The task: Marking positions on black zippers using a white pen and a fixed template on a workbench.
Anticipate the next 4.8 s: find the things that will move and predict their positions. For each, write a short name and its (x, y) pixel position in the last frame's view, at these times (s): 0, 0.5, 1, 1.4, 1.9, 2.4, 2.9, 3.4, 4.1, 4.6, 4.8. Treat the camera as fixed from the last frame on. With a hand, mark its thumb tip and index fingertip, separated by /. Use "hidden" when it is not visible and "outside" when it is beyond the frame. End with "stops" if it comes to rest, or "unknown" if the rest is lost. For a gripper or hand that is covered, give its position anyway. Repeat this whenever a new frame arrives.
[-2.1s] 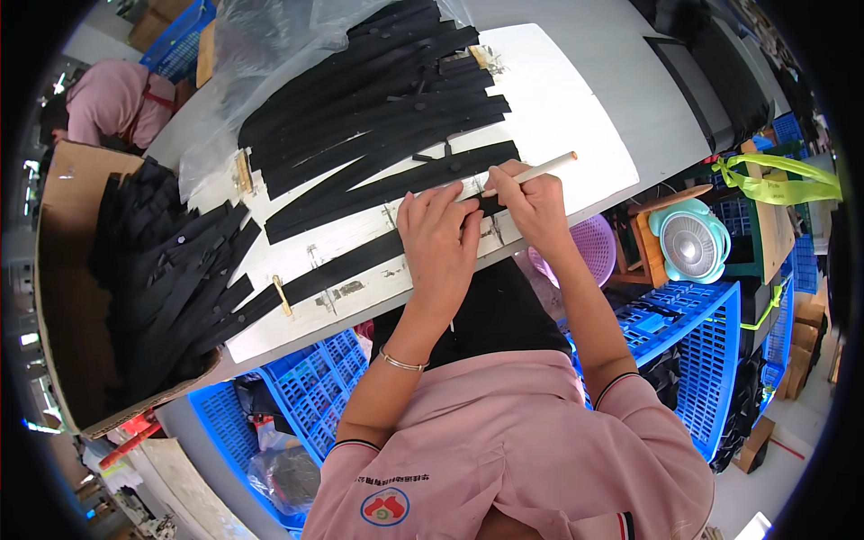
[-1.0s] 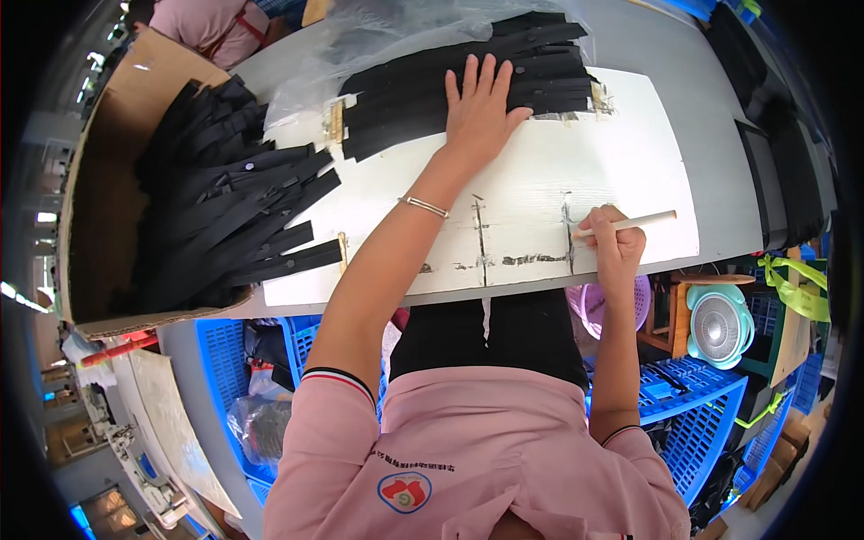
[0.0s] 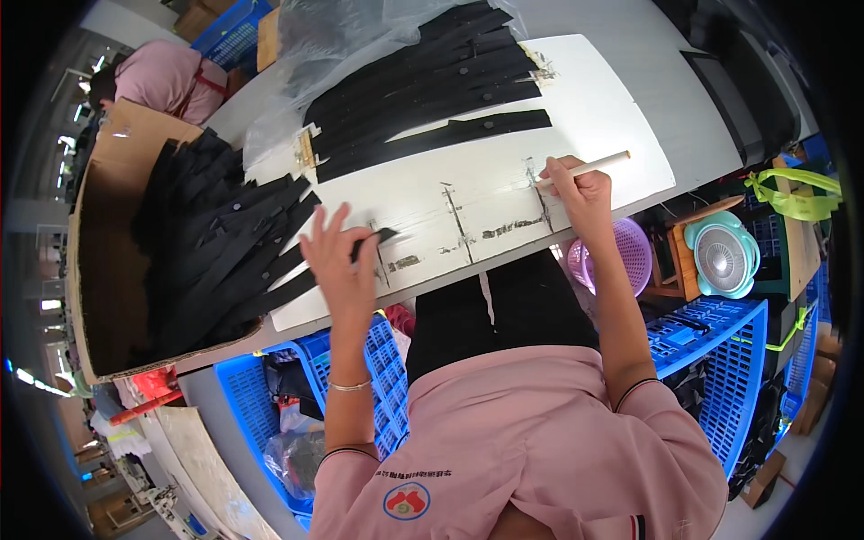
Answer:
white marking pen: (585, 169) (535, 247) (597, 228) (548, 230) (430, 221) (430, 221) (425, 228) (515, 196) (511, 202) (537, 197) (592, 164)
black zipper: (311, 277) (416, 236) (448, 223) (444, 225) (438, 227) (435, 228) (441, 226) (442, 226) (446, 226) (456, 222) (458, 221)
left hand: (375, 240)/(370, 238) (466, 233)/(459, 209) (417, 274)/(394, 243) (411, 279)/(375, 249) (417, 276)/(380, 249) (418, 276)/(380, 250) (416, 276)/(381, 249) (425, 276)/(385, 246) (472, 266)/(448, 232) stops
right hand: (549, 165)/(540, 174) (518, 233)/(513, 201) (582, 203)/(575, 181) (503, 205)/(493, 182) (391, 233)/(393, 233) (390, 234)/(394, 234) (393, 246)/(399, 249) (476, 195)/(474, 204) (474, 202)/(473, 212) (491, 204)/(491, 220) (555, 162)/(546, 180)

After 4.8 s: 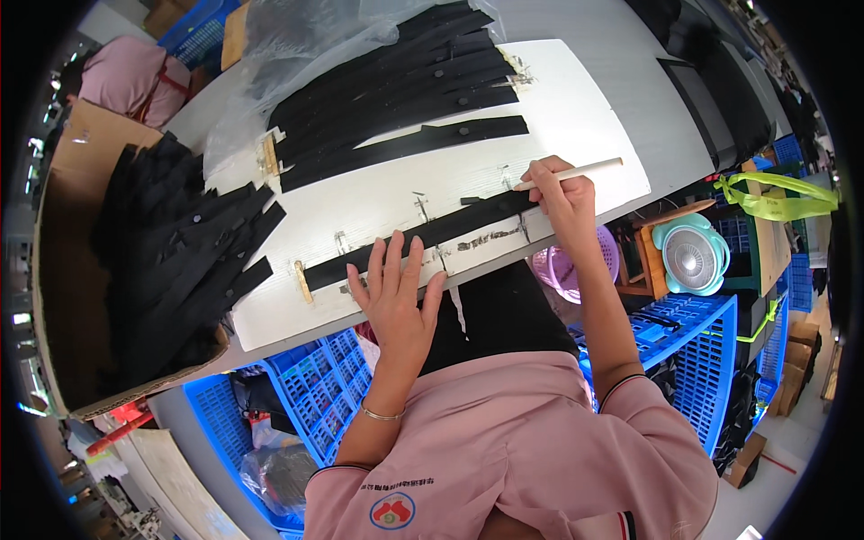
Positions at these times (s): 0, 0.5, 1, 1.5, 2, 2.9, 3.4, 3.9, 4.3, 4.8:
white marking pen: (571, 173) (559, 178) (550, 183) (548, 182) (579, 183) (508, 182) (516, 149) (501, 236) (536, 241) (563, 233)
black zipper: (432, 232) (423, 238) (421, 235) (414, 236) (415, 173) (415, 160) (419, 130) (416, 139) stops
black zipper: hidden hidden hidden hidden hidden (217, 273) (226, 277) (344, 251) (401, 242) (425, 233)
left hand: (440, 278)/(418, 243) (502, 223)/(498, 204) (502, 214)/(497, 202) (499, 216)/(493, 197) (473, 192)/(458, 155) (275, 247)/(241, 237) (273, 252)/(265, 247) (414, 229)/(411, 222) (444, 259)/(427, 226) (402, 303)/(353, 270)
right hand: (533, 170)/(523, 189) (524, 176)/(516, 187) (516, 180)/(513, 184) (517, 188)/(516, 198) (544, 178)/(536, 195) (494, 178)/(485, 146) (499, 135)/(501, 108) (482, 212)/(479, 187) (514, 231)/(510, 206) (541, 220)/(538, 195)

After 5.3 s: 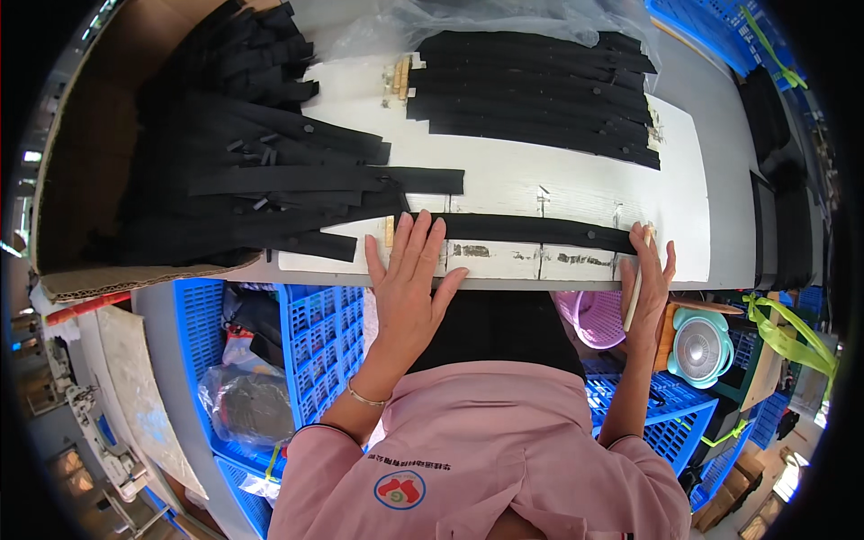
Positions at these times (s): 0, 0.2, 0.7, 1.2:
white marking pen: (637, 281) (610, 282) (513, 219) (511, 220)
right hand: (625, 257)/(630, 234) (579, 242)/(576, 216) (468, 214)/(464, 211) (466, 222)/(463, 224)

